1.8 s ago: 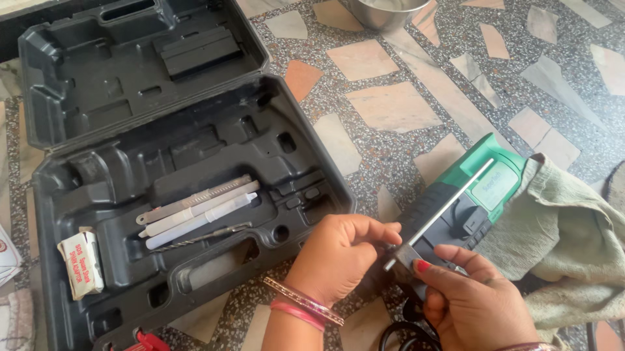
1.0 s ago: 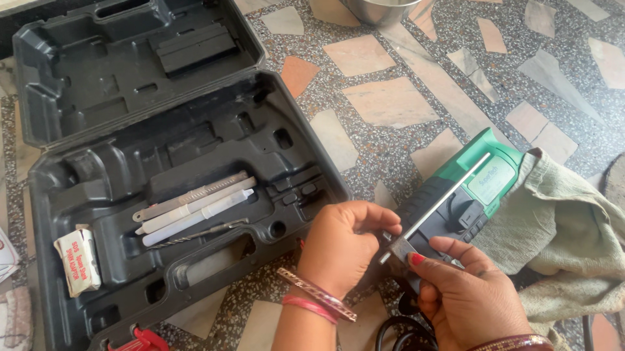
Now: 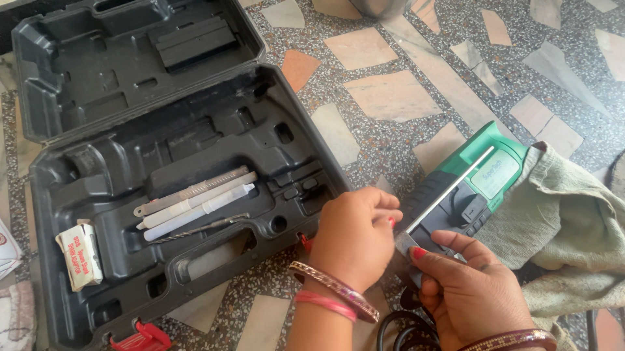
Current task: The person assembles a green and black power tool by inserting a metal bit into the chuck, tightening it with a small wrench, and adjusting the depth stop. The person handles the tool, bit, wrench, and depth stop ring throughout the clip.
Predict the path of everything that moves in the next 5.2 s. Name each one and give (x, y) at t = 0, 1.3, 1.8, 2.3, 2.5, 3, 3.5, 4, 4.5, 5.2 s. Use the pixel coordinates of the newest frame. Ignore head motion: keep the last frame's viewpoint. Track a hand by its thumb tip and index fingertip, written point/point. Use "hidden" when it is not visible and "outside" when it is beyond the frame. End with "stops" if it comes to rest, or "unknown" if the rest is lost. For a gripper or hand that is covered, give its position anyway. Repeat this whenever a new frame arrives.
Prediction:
left hand: (382, 222)/(387, 209) (393, 220)/(382, 226) (381, 211)/(382, 228) (386, 222)/(385, 217) (387, 223)/(383, 212) (368, 221)/(386, 216) (378, 229)/(390, 218) (392, 219)/(389, 211) (379, 222)/(389, 218) (392, 209)/(381, 219)

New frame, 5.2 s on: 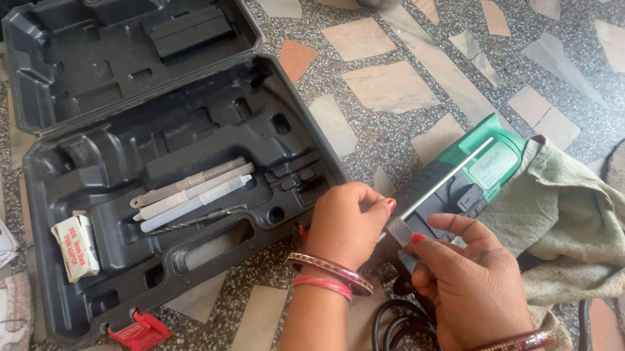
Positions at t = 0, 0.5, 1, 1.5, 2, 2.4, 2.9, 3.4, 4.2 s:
left hand: (393, 201)/(381, 211) (379, 217)/(382, 214) (389, 208)/(390, 206) (371, 217)/(392, 209) (393, 207)/(390, 187) (378, 217)/(390, 209) (388, 208)/(375, 214) (390, 201)/(380, 205) (386, 212)/(377, 220)

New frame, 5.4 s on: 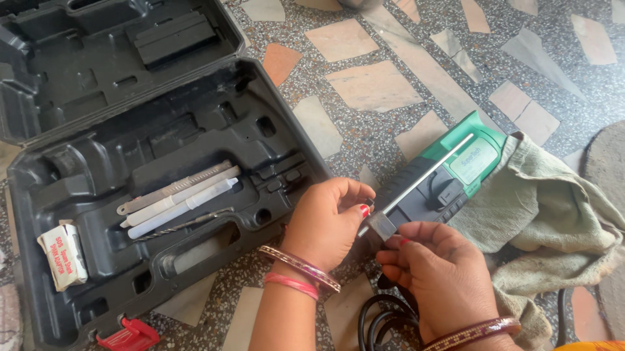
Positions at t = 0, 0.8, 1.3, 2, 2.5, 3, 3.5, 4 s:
green and black hammer drill: (435, 182) (419, 182) (419, 182) (419, 182) (419, 182) (419, 182) (420, 169) (453, 128)
left hand: (367, 206)/(373, 196) (370, 198)/(358, 202) (343, 230)/(342, 218) (346, 300)/(347, 292) (320, 303)/(321, 290) (341, 247)/(343, 259) (330, 193)/(337, 222) (344, 192)/(324, 191)
right hand: (406, 237)/(401, 232) (400, 236)/(391, 226) (429, 221)/(418, 211) (409, 329)/(393, 309) (433, 233)/(429, 211) (441, 149)/(440, 116) (467, 98)/(490, 121) outside/(542, 46)

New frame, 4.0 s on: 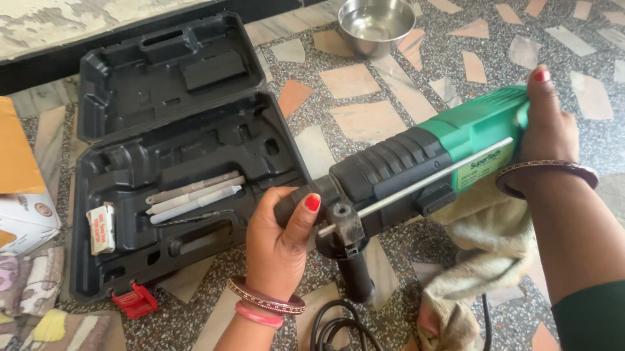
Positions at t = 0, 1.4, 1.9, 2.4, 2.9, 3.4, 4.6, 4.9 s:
green and black hammer drill: (415, 166) (401, 217) (399, 223) stops
metal thumb screw with black wing head: hidden hidden hidden outside (313, 328) (325, 313) (318, 309) (322, 308)
small black square nut: hidden hidden (345, 272) (351, 331) (343, 317) (349, 301) (362, 281) (365, 285)
left hand: (312, 203)/(308, 203) (318, 237)/(317, 262) (317, 277)/(325, 261) outside/(354, 323) (338, 343)/(344, 307) (345, 321)/(346, 289) (361, 316)/(356, 272) (362, 316)/(364, 277)
right hand: (541, 70)/(517, 104) (348, 277)/(370, 262) (358, 281)/(350, 269) (373, 332)/(348, 323) (370, 332)/(352, 301) (367, 330)/(361, 289) (381, 307)/(379, 275) (378, 304)/(377, 273)

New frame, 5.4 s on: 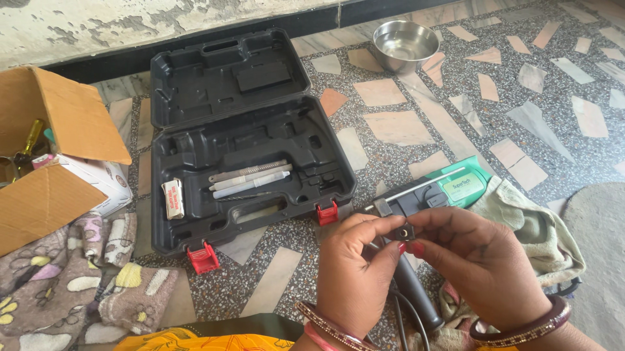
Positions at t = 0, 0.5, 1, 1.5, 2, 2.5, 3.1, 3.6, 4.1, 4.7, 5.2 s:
metal thumb screw with black wing head: (372, 248) (354, 240) (355, 236) (356, 233) (359, 231) (357, 225) (368, 188) (368, 189) (369, 192) stops
small black square nut: (404, 232) (409, 211) (383, 218) hidden hidden hidden hidden hidden hidden hidden hidden
left hand: (400, 246)/(402, 220) (370, 247)/(360, 218) (361, 239)/(364, 220) (361, 236)/(362, 216) (361, 235)/(361, 219) (360, 227)/(362, 209) (364, 190)/(370, 176) (363, 188)/(372, 176) (362, 193)/(373, 181) (364, 193)/(373, 185) (365, 194)/(374, 186)
right hand: (418, 249)/(413, 227) (415, 223)/(418, 210) (385, 225)/(394, 218) (380, 220)/(392, 219) (383, 223)/(392, 218) (387, 217)/(395, 197) (386, 217)/(391, 195) (384, 216)/(378, 189) stops

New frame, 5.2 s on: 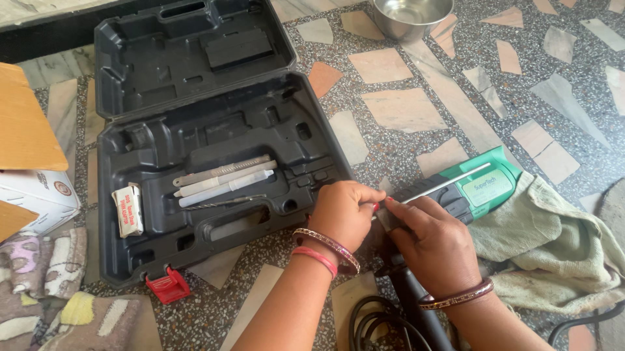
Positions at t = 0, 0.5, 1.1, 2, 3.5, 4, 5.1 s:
left hand: (372, 203)/(383, 193) (374, 199)/(371, 204) (368, 206)/(378, 199) (375, 201)/(382, 196) (367, 207)/(383, 200) (372, 198)/(361, 213) (374, 201)/(384, 199)

